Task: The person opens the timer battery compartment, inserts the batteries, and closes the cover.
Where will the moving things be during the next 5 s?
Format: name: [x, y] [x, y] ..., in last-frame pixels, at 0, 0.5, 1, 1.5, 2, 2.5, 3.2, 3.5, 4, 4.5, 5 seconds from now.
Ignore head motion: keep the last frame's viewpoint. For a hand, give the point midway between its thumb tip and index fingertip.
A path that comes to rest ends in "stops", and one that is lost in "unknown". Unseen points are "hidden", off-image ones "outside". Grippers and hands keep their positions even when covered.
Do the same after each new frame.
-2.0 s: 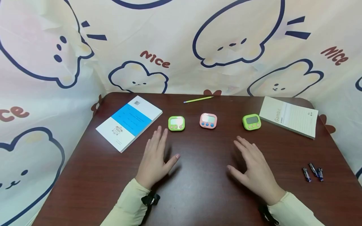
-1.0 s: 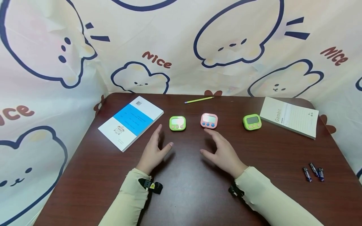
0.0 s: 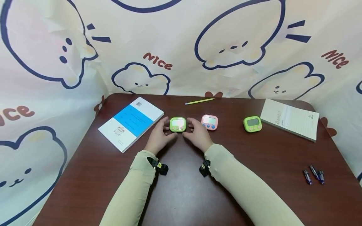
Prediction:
green digital timer: [178, 124] [178, 125] [180, 126] [187, 127] [200, 130] [210, 136] [216, 139] [216, 139] [213, 141] [210, 144] [207, 141]
left hand: [169, 125] [170, 125] [173, 127] [179, 128] [191, 132] [201, 138] [205, 140] [207, 141] [206, 141] [207, 143] [201, 138]
right hand: [181, 126] [179, 125] [182, 127] [189, 128] [203, 131] [214, 137] [211, 141] [212, 140] [206, 143] stops

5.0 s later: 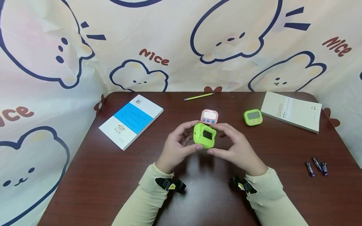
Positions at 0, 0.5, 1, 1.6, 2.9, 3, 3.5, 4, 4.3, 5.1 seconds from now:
green digital timer: [205, 136] [205, 133] [206, 133] [208, 134] [208, 141] [207, 138] [206, 133] [203, 141] [205, 145] [209, 141]
green battery cover: hidden hidden hidden hidden [215, 138] [212, 133] [207, 126] [203, 133] [204, 136] [210, 131]
left hand: [198, 133] [196, 131] [196, 133] [193, 133] [197, 135] [197, 134] [197, 133] [198, 133] [200, 137] [204, 141]
right hand: [204, 139] [207, 136] [209, 133] [214, 131] [212, 130] [213, 128] [210, 127] [205, 131] [202, 135] [208, 131]

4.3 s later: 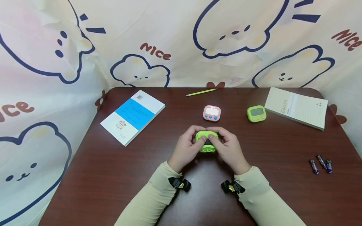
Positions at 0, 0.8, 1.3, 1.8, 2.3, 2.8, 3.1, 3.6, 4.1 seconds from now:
green digital timer: [207, 142] [211, 138] [210, 137] [206, 133] stops
green battery cover: [207, 134] [214, 128] [221, 124] [229, 122] [233, 132] [233, 141] stops
right hand: [204, 133] [210, 128] [220, 122] [227, 125] [231, 133] [234, 141] [235, 143] [238, 142] [276, 144]

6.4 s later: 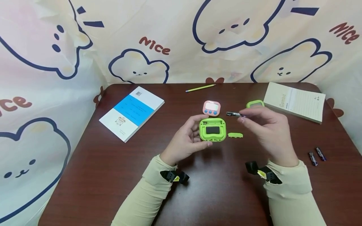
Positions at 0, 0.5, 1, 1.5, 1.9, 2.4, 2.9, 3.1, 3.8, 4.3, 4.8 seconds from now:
green digital timer: [213, 130] [213, 130] [213, 131] [215, 133] [215, 132] [213, 130] [212, 129] [212, 129] [214, 131] [218, 134] [219, 136]
green battery cover: [235, 135] [235, 135] [235, 135] [235, 135] [235, 135] [235, 135] [233, 134] [234, 134] [232, 121] [231, 118] [221, 125]
dark blue battery: [235, 114] [217, 123] [216, 124] [215, 126] [216, 125] [214, 122] [213, 122] [213, 122] [214, 123] [219, 127] hidden
left hand: [206, 130] [207, 131] [207, 131] [209, 134] [209, 132] [207, 131] [206, 130] [207, 130] [208, 131] [212, 134] [214, 136]
right hand: [235, 116] [219, 122] [220, 123] [219, 126] [224, 123] [232, 128] [234, 137] [234, 137] [232, 123] [232, 120] [222, 126]

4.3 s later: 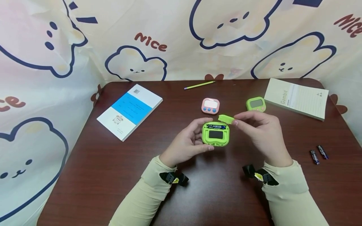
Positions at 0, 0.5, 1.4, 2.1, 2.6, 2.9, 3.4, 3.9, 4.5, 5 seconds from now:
green digital timer: [215, 134] [217, 136] [211, 129] [212, 130] [212, 130] [212, 131] [212, 130] [209, 132] [209, 132] [208, 127]
green battery cover: [226, 119] [216, 127] [211, 120] [211, 122] [210, 122] [211, 122] hidden hidden hidden hidden
left hand: [210, 134] [211, 136] [204, 130] [205, 132] [204, 131] [203, 131] [205, 133] [205, 132] [202, 132] [198, 127]
right hand: [230, 119] [219, 126] [212, 131] [212, 132] [209, 132] [208, 132] [208, 131] [206, 131] [204, 135] [212, 128]

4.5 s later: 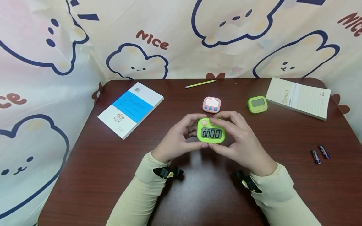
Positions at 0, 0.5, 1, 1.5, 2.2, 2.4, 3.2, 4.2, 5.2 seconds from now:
green digital timer: [211, 131] [209, 126] [210, 120] [212, 121] [210, 126] [207, 119] [209, 117] [210, 123] [187, 108]
left hand: [203, 131] [200, 126] [193, 122] [196, 127] [198, 128] [195, 122] [193, 121] [199, 124] [179, 110]
right hand: [206, 133] [213, 127] [219, 123] [213, 125] [215, 128] [213, 124] [212, 121] [213, 125] [187, 108]

